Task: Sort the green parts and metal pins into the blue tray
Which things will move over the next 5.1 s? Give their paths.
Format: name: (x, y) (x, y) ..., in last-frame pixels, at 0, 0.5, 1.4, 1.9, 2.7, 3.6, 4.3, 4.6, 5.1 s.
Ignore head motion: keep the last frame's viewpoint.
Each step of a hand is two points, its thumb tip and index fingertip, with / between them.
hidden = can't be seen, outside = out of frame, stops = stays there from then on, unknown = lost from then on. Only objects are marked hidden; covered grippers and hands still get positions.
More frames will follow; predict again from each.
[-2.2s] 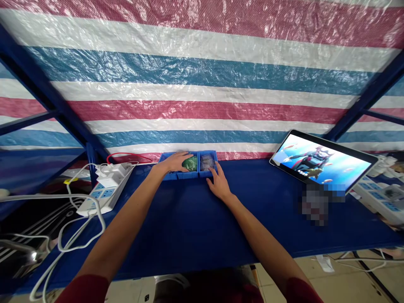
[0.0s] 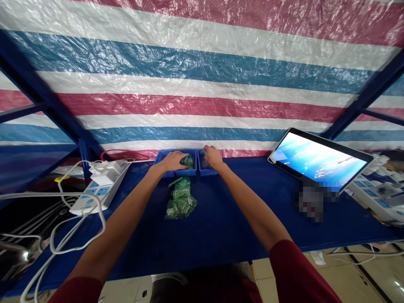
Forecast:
bunch of clear plastic packets: (204, 157) (202, 183) (207, 191) (207, 191) (207, 191) (207, 191) (207, 191) (204, 190) (199, 188)
left hand: (186, 167)/(189, 156) (188, 166)/(191, 160) (182, 189)/(184, 174) (184, 186)/(188, 174) (187, 164)/(190, 160) (180, 217)/(186, 191) (182, 210)/(184, 185) (185, 221)/(187, 187) (185, 207)/(185, 183)
right hand: (208, 156)/(204, 151) (201, 180)/(197, 173) (204, 167)/(203, 157) (207, 164)/(202, 161) (207, 169)/(197, 165) (207, 165)/(202, 161) (207, 185)/(203, 175) (205, 218)/(209, 184) (199, 201)/(203, 182)

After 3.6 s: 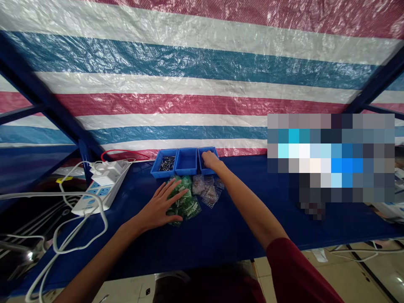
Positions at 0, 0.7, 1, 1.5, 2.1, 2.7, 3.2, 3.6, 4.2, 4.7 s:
small blue plastic bin: (165, 163) (165, 163) (165, 163) (165, 163) (165, 163) (165, 163) (167, 162) (170, 154) (192, 165) (193, 167)
bunch of green plastic packets: (184, 202) (186, 198) (186, 199) (185, 195) (185, 192) (185, 192) (166, 194) stops
bunch of clear plastic packets: (208, 189) (208, 189) (205, 190) (200, 187) (199, 186) (198, 187) (207, 199) stops
bunch of metal pins: (167, 163) (167, 163) (167, 163) (167, 163) (167, 163) (167, 163) (169, 162) (171, 154) (194, 166) (197, 177)
left hand: (182, 217)/(187, 190) (184, 210)/(186, 184) (187, 220)/(188, 187) (187, 206)/(186, 183) (184, 205)/(184, 180) (181, 201)/(184, 180) (166, 171)/(168, 171) (169, 166)/(173, 164) (201, 188)/(204, 179) (199, 196)/(201, 180)
right hand: (208, 165)/(203, 161) (208, 184)/(204, 175) (206, 217)/(210, 183) (201, 200)/(205, 181) (198, 199)/(202, 179) (195, 201)/(202, 180) (195, 201)/(199, 181) (205, 174)/(203, 164) (205, 163)/(201, 157) (202, 177)/(198, 164)

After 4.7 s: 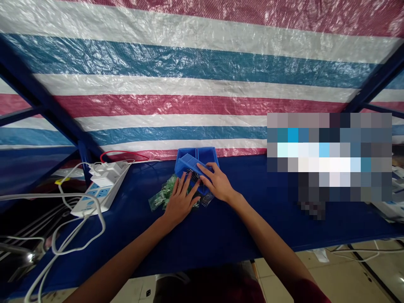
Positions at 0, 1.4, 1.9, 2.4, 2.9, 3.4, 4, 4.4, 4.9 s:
small blue plastic bin: (191, 167) (189, 170) (189, 170) (189, 170) (189, 171) (190, 168) (188, 159) (166, 147) (161, 162)
bunch of metal pins: (195, 178) (200, 196) stops
left hand: (198, 196)/(200, 180) (199, 197)/(199, 185) (199, 197)/(201, 185) (199, 197)/(201, 185) (198, 197)/(201, 186) (198, 197)/(202, 185) (185, 182)/(188, 179) (156, 154)/(157, 153) (156, 163)/(157, 163)
right hand: (201, 177)/(197, 164) (196, 184)/(190, 170) (197, 184)/(190, 172) (198, 183)/(190, 172) (199, 182)/(190, 172) (202, 180)/(195, 165) (202, 168)/(202, 157) (213, 163)/(209, 156) (217, 164)/(215, 158)

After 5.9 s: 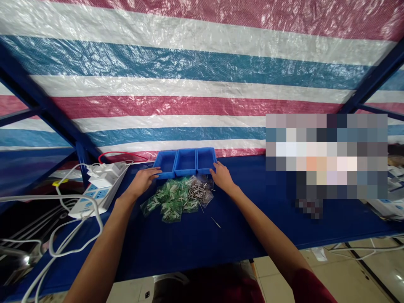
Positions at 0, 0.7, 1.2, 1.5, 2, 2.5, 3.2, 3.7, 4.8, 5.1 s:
bunch of green plastic packets: (170, 199) (177, 199) (178, 196) (179, 195) (179, 194) (179, 195) (178, 196) (175, 196) stops
bunch of clear plastic packets: (205, 194) (205, 194) (204, 184) (204, 184) hidden hidden (201, 184) (201, 184) (202, 199) (202, 199)
bunch of metal pins: (198, 191) (196, 191) (192, 194) (192, 194) hidden hidden (191, 195) (191, 195) (195, 196) (195, 196)
left hand: (158, 176)/(162, 175) (177, 202)/(176, 181) (184, 208)/(182, 183) (184, 205)/(182, 182) (183, 204)/(181, 182) (177, 195)/(178, 181) (172, 189)/(174, 182) (166, 185)/(169, 182) (185, 170)/(184, 169) (186, 170)/(183, 165)
right hand: (211, 169)/(212, 165) (198, 235)/(192, 203) (191, 209)/(187, 187) (190, 207)/(187, 184) unknown

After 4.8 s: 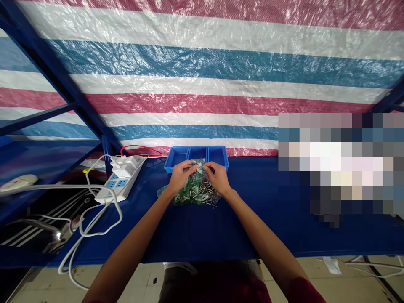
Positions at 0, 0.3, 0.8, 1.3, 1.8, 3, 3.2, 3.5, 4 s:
single green plastic packet: (198, 166) (200, 167) (198, 167) (198, 163) (199, 161) (199, 168) (200, 171) (198, 165) (198, 157)
left hand: (198, 165)/(196, 164) (198, 165)/(195, 160) (198, 172)/(197, 163) (197, 164)/(197, 163) (198, 164)/(196, 155) (198, 167)/(195, 160) (198, 167)/(197, 163) (195, 162)/(194, 166) (190, 161)/(191, 158)
right hand: (204, 165)/(203, 169) (209, 168)/(203, 158) (205, 166)/(200, 165) (204, 163)/(201, 164) (206, 164)/(203, 158) (211, 170)/(203, 163) (208, 171)/(202, 168) (209, 168)/(205, 165) (219, 166)/(215, 164)

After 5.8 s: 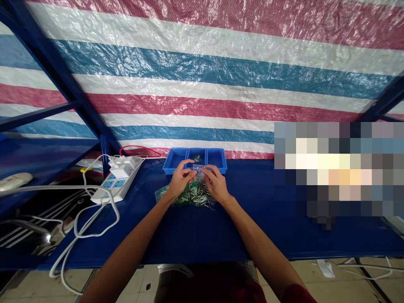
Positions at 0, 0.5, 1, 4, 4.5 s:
single clear plastic packet: (198, 171) (199, 173) (199, 173) (216, 159) (216, 159)
left hand: (198, 171)/(195, 163) (198, 172)/(197, 170) (197, 173)/(197, 172) (201, 179)/(203, 179) (200, 179)/(202, 178)

